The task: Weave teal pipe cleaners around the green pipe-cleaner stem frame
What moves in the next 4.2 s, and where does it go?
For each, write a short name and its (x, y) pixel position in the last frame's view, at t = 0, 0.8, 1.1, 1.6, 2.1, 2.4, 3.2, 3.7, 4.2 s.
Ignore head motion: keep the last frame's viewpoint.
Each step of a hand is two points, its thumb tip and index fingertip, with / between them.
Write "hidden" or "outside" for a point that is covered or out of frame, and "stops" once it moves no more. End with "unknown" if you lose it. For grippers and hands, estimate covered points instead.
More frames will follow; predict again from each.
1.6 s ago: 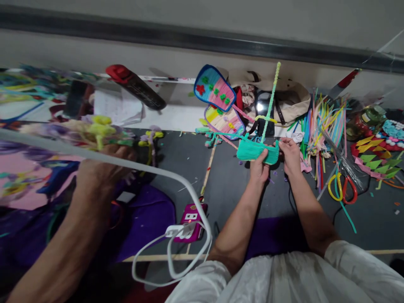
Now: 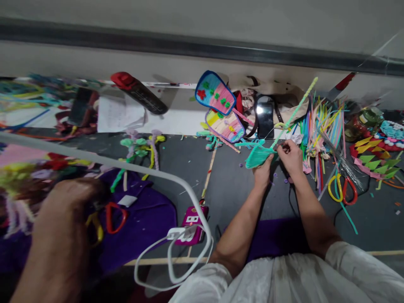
teal woven pipe-cleaner piece with green stem: (261, 154) (262, 153) (263, 153) (259, 151) (268, 155) (268, 155) (273, 157) (275, 158) (267, 153)
left hand: (272, 154)/(267, 152) (271, 152)/(267, 150) (271, 152)/(268, 150) (266, 150)/(263, 147) (254, 146)/(251, 145) (253, 147)/(250, 145) (259, 147)/(257, 146) (262, 149)/(259, 147) (249, 146)/(248, 146)
right hand: (278, 146)/(280, 149) (280, 145)/(282, 149) (281, 146)/(281, 149) (274, 149)/(276, 148) (278, 149)/(280, 146) (278, 146)/(281, 143) (277, 152)/(277, 151) (278, 154)/(279, 153) (280, 148)/(279, 149)

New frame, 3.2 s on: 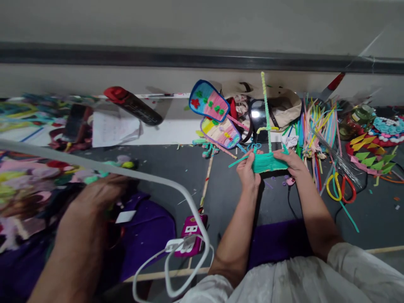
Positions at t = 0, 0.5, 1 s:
left hand: (254, 151)/(253, 151) (257, 153)/(255, 151) (245, 151)/(245, 151)

